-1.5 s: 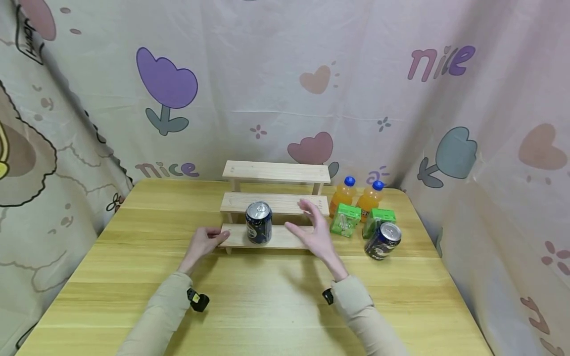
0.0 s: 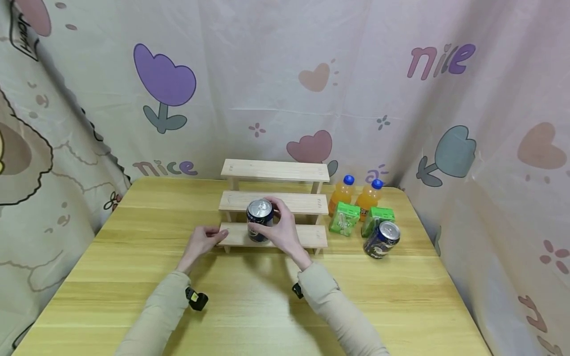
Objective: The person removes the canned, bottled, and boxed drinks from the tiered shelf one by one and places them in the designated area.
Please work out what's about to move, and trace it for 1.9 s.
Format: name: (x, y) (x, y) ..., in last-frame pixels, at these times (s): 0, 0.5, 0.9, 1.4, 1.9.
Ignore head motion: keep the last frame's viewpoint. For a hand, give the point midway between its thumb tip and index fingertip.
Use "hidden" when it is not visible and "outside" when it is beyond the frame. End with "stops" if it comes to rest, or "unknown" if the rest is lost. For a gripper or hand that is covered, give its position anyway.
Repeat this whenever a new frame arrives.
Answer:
dark blue soda can: (260, 221) (283, 221) (313, 223) (342, 227) (349, 234)
right hand: (249, 213) (273, 214) (308, 216) (338, 219) (346, 227)

